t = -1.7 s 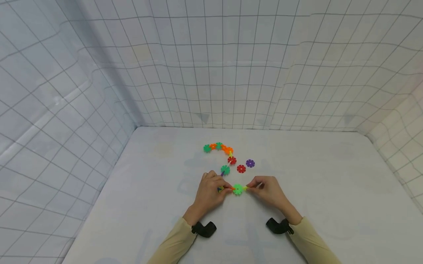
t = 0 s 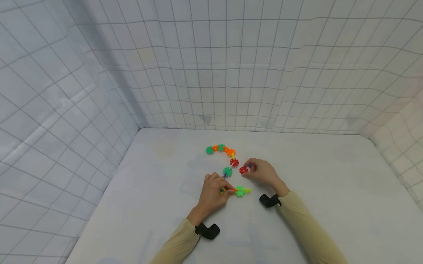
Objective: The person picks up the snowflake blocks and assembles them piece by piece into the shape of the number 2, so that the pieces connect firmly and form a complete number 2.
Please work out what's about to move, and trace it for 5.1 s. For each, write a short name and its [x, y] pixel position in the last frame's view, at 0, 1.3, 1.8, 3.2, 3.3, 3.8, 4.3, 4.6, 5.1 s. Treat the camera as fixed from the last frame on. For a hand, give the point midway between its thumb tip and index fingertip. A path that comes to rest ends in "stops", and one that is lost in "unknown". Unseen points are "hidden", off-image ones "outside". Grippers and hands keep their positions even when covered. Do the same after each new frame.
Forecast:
red snowflake block: [244, 170] [257, 190] stops
purple snowflake block: [252, 166] [252, 166] [252, 166] [252, 166] [252, 166] [252, 164] [255, 166] [260, 174] [265, 188]
right hand: [237, 172] [249, 187] [248, 187] [250, 184] [253, 179] [247, 164] [251, 166] [255, 172] [258, 187]

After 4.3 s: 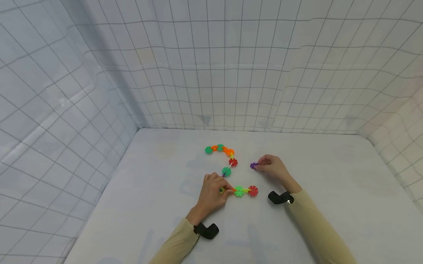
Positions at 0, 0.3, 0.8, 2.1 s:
purple snowflake block: [254, 166] [259, 173] [264, 188] [260, 191]
right hand: [250, 166] [254, 172] [257, 187] [256, 194]

